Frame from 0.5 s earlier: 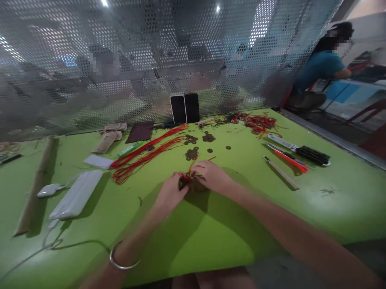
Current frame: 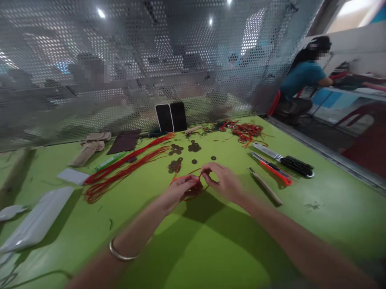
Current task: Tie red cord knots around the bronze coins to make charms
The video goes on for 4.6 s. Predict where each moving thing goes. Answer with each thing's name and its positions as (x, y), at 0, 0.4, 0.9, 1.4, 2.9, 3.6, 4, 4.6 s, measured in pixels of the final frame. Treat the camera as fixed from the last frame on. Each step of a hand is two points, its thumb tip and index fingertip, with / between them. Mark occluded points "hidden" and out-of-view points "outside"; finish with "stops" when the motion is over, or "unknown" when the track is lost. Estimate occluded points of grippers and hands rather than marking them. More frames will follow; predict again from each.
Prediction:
bronze coin charm with red cord: (193, 186) (201, 175) (201, 170) (200, 171) (199, 174) (202, 177) (204, 178) (202, 181)
left hand: (201, 180)/(202, 182) (209, 176)/(210, 173) (204, 167)/(204, 173) (204, 170)/(205, 168) (206, 176)/(211, 173) (207, 178)/(213, 178) (211, 180)/(216, 180) (209, 185)/(212, 189)
right hand: (205, 175)/(200, 173) (204, 178)/(205, 167) (215, 158)/(212, 161) (204, 179)/(209, 189) (211, 175)/(205, 173) (211, 175)/(207, 175) (215, 175)/(214, 173) (244, 177)/(245, 178)

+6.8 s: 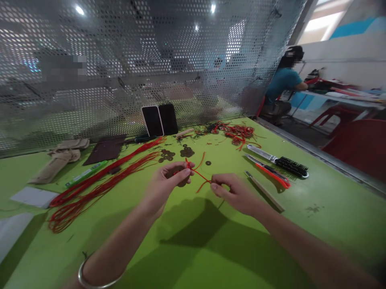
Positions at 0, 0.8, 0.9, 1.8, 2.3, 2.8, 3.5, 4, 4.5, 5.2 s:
bronze coin charm with red cord: (186, 172) (201, 184) (201, 184) (208, 187) (209, 187) (206, 191) (197, 185) (201, 188) stops
left hand: (192, 171)/(192, 166) (211, 188)/(208, 182) (211, 188)/(208, 183) (204, 190)/(208, 187) (215, 198)/(210, 181) (212, 187)/(213, 195) (203, 183)/(205, 186) (205, 190)/(210, 193) (204, 187)/(209, 189) (205, 187)/(209, 189)
right hand: (212, 186)/(219, 195) (211, 182)/(211, 183) (211, 183)/(211, 183) (209, 181)/(208, 187) (212, 178)/(212, 184) (212, 180)/(212, 185) (205, 190)/(211, 201) (211, 181)/(214, 191) (209, 184)/(206, 183) (210, 185)/(206, 185)

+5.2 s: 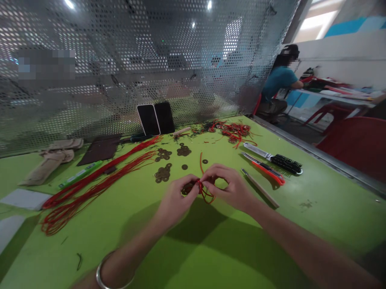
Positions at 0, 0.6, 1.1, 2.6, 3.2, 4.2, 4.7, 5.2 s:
bronze coin charm with red cord: (196, 187) (195, 188) (197, 188) (198, 188) (198, 187) (207, 202) (191, 181) (185, 176)
left hand: (201, 185)/(205, 188) (202, 186)/(206, 189) (202, 187)/(207, 191) (203, 187)/(208, 190) (204, 187)/(206, 194) (214, 202)/(216, 210) (191, 174)/(197, 177) (188, 170)/(192, 171)
right hand: (206, 184)/(202, 184) (205, 186)/(202, 185) (207, 184)/(202, 181) (207, 179)/(205, 178) (210, 176)/(205, 174) (230, 148)/(232, 148) (201, 186)/(202, 189) (204, 191)/(213, 200)

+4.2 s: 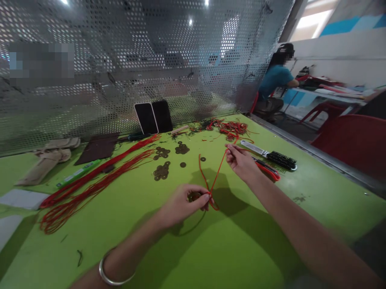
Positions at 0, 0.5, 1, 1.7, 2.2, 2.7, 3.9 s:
bronze coin charm with red cord: (205, 197) (189, 178) (183, 173) (195, 184) (197, 185) (195, 183) (191, 180)
left hand: (211, 197)/(214, 205) (189, 171)/(195, 174) (186, 167)/(190, 168) (197, 178)/(202, 183) (201, 180)/(205, 186) (199, 179)/(201, 180) (201, 181)/(197, 179)
right hand: (226, 145)/(229, 145) (199, 183)/(200, 186) (202, 188)/(211, 195) (200, 174)/(197, 180) (201, 174)/(200, 176) (196, 180)/(193, 179) (201, 175)/(202, 176)

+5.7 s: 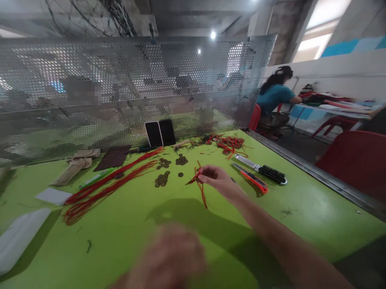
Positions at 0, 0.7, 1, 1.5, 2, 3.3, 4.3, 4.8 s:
bronze coin charm with red cord: (197, 177) (194, 185) (193, 185) (193, 185) (194, 186) (193, 186) (190, 186) (188, 185)
left hand: (182, 228)/(186, 219) (192, 187)/(193, 182) (194, 186)/(194, 183) (193, 185)/(193, 181) (197, 187)/(196, 189) (192, 185)/(194, 187) (193, 188)/(195, 189) (190, 184)/(191, 185)
right hand: (199, 178)/(199, 175) (202, 190)/(200, 189) (198, 189)/(199, 184) (198, 185)/(201, 182) (197, 185)/(200, 181) (194, 190)/(194, 195) (201, 176)/(200, 181) unknown

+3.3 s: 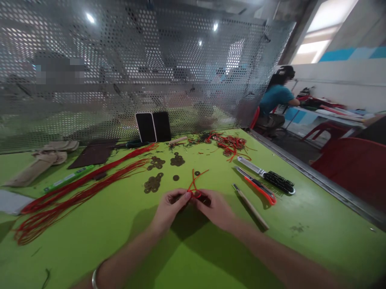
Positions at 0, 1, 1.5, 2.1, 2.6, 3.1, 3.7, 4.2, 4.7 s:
bronze coin charm with red cord: (192, 195) (189, 196) (185, 193) (182, 194) (186, 198) stops
right hand: (192, 200)/(192, 205) (203, 185)/(201, 190) unknown

